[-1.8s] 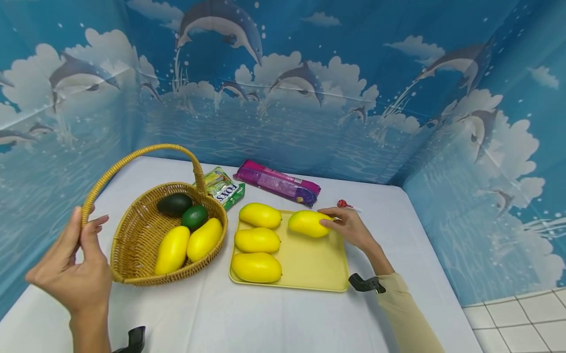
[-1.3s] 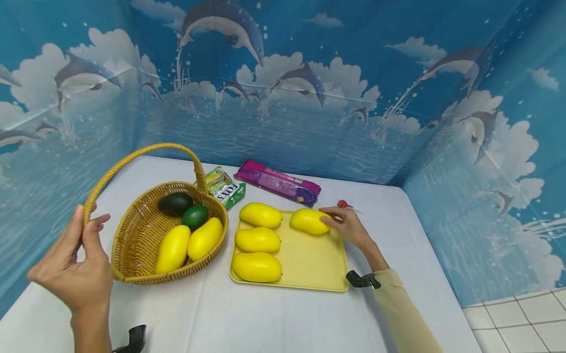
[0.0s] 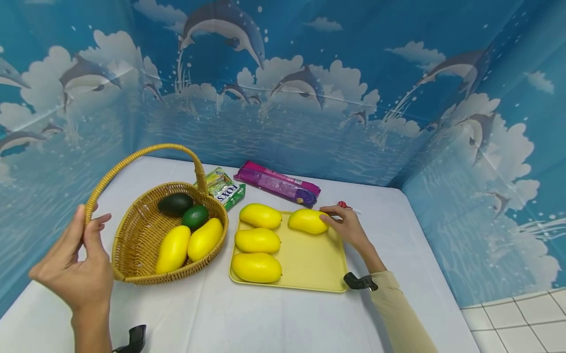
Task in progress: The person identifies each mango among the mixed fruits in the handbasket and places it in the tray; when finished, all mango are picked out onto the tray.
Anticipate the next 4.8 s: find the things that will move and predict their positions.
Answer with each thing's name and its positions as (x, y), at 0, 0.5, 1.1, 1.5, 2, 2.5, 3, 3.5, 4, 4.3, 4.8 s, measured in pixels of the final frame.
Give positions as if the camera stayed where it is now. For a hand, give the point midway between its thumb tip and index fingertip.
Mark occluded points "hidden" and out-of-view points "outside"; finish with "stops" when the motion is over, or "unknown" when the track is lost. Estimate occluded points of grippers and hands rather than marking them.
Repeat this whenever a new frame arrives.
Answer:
right hand: (329, 213) (329, 213) (297, 189) (241, 205) (181, 212) (175, 222) (176, 234) (179, 240) (178, 236) (178, 233) (184, 229)

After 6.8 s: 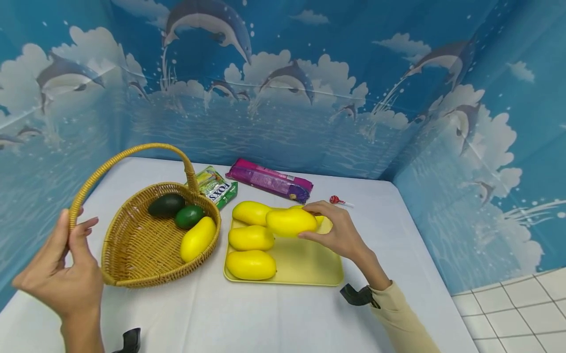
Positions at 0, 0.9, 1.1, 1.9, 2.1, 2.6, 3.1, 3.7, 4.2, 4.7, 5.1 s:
yellow mango: (292, 223) (304, 235) (305, 237) (306, 238) (307, 239) (307, 240) (304, 246) stops
right hand: (309, 223) (319, 236) (320, 237) (322, 236) (321, 236) (321, 237) (326, 227) (266, 212) (215, 214) (187, 227) (186, 237)

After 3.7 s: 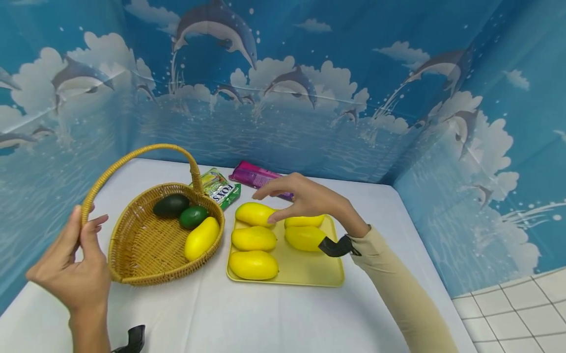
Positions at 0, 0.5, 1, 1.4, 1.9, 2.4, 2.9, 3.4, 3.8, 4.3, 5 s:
yellow mango: (202, 238) (202, 238) (202, 238) (202, 238) (201, 239) (199, 240) (194, 234) (193, 232) (207, 230) (241, 233) (290, 255)
right hand: (269, 211) (220, 213) (192, 226) (190, 236) (196, 242) (195, 240) (190, 232) (185, 224) (201, 221) (241, 222) (294, 245)

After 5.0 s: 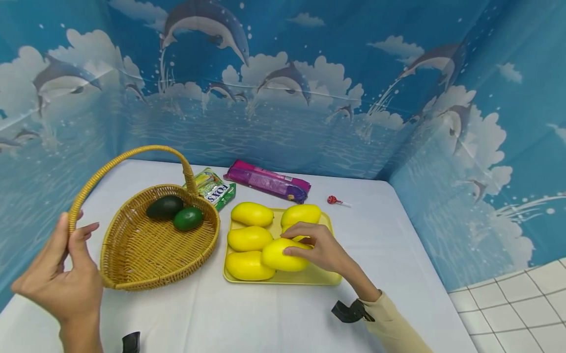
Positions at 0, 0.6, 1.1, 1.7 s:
yellow mango: (287, 255) (302, 262) stops
right hand: (291, 245) (307, 254) stops

